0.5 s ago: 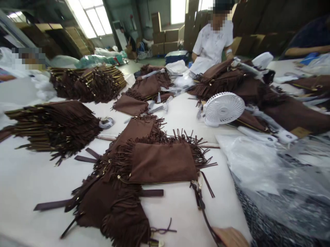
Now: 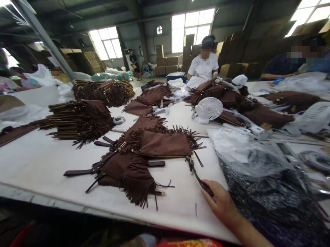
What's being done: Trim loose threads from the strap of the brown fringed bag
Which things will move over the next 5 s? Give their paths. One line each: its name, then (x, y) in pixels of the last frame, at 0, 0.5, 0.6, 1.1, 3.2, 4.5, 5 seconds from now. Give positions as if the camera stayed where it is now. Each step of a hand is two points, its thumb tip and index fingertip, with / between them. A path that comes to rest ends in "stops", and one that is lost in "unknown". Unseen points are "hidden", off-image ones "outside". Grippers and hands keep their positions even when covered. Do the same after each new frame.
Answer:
brown fringed bag with wrist strap: (165, 145) (166, 152) (166, 155) (169, 152) hidden (163, 146) (164, 147)
black speckled plastic bag: (273, 202) (273, 202) (273, 202) (273, 202) (273, 202) (255, 171) (261, 181)
right hand: (204, 190)/(202, 182) (203, 197)/(206, 204) (200, 201)/(203, 208) (203, 201)/(205, 209) (225, 190)/(219, 190) (256, 173)/(246, 160) unknown

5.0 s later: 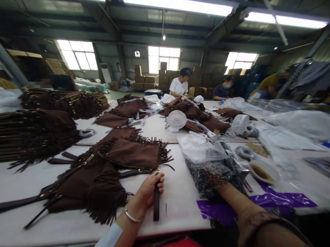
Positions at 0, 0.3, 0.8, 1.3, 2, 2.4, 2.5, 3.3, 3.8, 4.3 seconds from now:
brown fringed bag with wrist strap: (135, 154) (133, 154) (132, 156) (133, 155) (134, 152) (134, 153) (134, 154) (129, 158) stops
translucent plastic strap sleeve: hidden hidden (215, 200) (165, 184) (164, 178) (165, 179) (165, 179) (168, 181) (168, 194) (169, 212)
black speckled plastic bag: (214, 174) (216, 179) (218, 188) stops
tape dispenser with tape roll: (261, 172) (261, 172) (261, 172) (261, 172) (255, 170) (250, 176) (254, 179) (236, 185) stops
left hand: (162, 175)/(162, 175) (162, 175)/(162, 175) (163, 176)/(163, 175) (162, 176)/(161, 176) (165, 174)/(160, 175) (164, 174)/(160, 175) (162, 175)/(159, 176) (161, 183)/(162, 181) (150, 172)/(150, 169) (154, 196)/(154, 188)

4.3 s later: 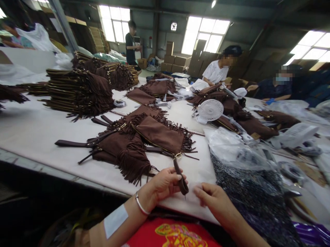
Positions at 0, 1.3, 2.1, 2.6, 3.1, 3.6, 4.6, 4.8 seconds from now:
translucent plastic strap sleeve: (195, 197) (195, 199) (192, 199) (187, 200) (188, 200) (189, 201) (192, 201) (194, 204)
left hand: (183, 177)/(181, 170) (193, 186)/(189, 180) (186, 193)/(186, 188) (183, 173)/(179, 171) (182, 171)/(180, 170) (184, 171)/(181, 170) (183, 169)/(185, 174) (182, 158)/(184, 162)
right hand: (194, 188)/(201, 201) (192, 184)/(193, 193) (189, 184)/(187, 188) (185, 192)/(184, 195) (186, 190)/(184, 192) (186, 191)/(184, 193) (188, 190)/(185, 192) (193, 192)/(189, 194)

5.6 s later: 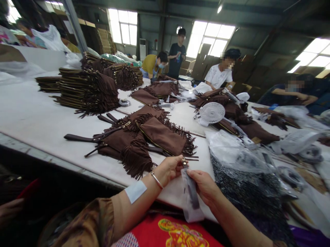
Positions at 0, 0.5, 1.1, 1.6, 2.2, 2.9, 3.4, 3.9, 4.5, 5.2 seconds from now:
translucent plastic strap sleeve: (191, 196) (194, 191) (188, 192) (191, 192) (191, 192) (191, 189) (172, 192) (167, 194) (165, 195) (159, 197)
left hand: (182, 156)/(185, 161) (184, 162)/(185, 162) (184, 162)/(182, 156) (182, 159)/(182, 161) (181, 159)/(178, 161) (187, 164)/(187, 171) (183, 178)/(183, 174) (181, 178)/(180, 177) (181, 178)/(179, 178) (180, 176)/(177, 180)
right hand: (187, 171)/(188, 178) (183, 158)/(183, 163) (181, 160)/(181, 159) (180, 156)/(183, 161) (181, 157)/(183, 160) (182, 155)/(183, 161) (182, 157)/(180, 157) (182, 159)/(178, 158) (184, 163)/(180, 164) (179, 172)/(175, 173)

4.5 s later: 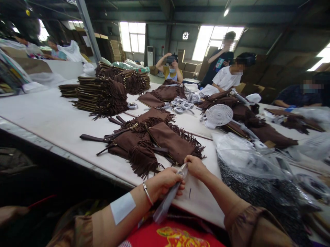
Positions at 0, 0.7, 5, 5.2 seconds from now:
translucent plastic strap sleeve: (170, 195) (164, 195) (184, 170) (179, 176)
left hand: (186, 178)/(184, 178) (185, 176)/(182, 180) (186, 173)/(178, 181) (182, 175)/(179, 184)
right hand: (189, 164)/(185, 165) (185, 172)/(181, 173) unknown

